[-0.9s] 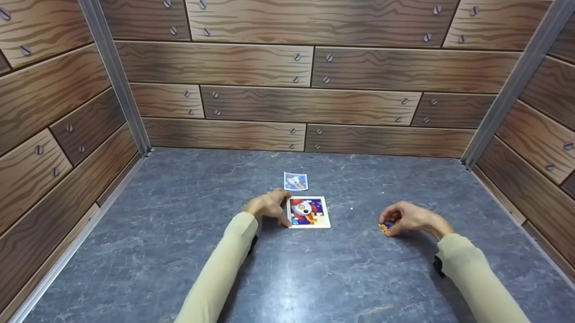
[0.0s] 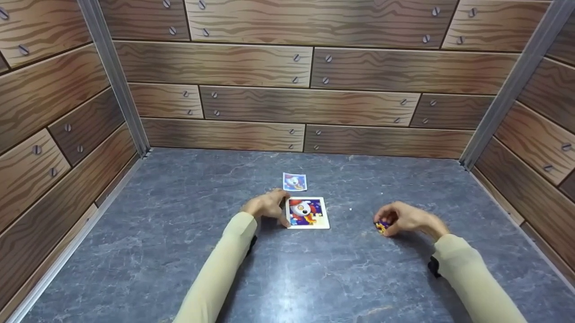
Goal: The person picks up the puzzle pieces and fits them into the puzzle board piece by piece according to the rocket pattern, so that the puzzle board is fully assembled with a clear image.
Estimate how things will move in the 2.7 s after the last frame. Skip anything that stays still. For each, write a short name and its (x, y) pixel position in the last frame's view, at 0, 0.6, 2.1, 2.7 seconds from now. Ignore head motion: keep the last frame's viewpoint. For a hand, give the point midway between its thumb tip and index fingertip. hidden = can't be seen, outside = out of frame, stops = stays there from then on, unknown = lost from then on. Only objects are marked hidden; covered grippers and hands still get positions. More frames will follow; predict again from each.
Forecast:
yellow and purple puzzle piece: (382, 227) (366, 224) (318, 218) (318, 218)
right hand: (386, 231) (370, 224) (325, 219) (324, 219)

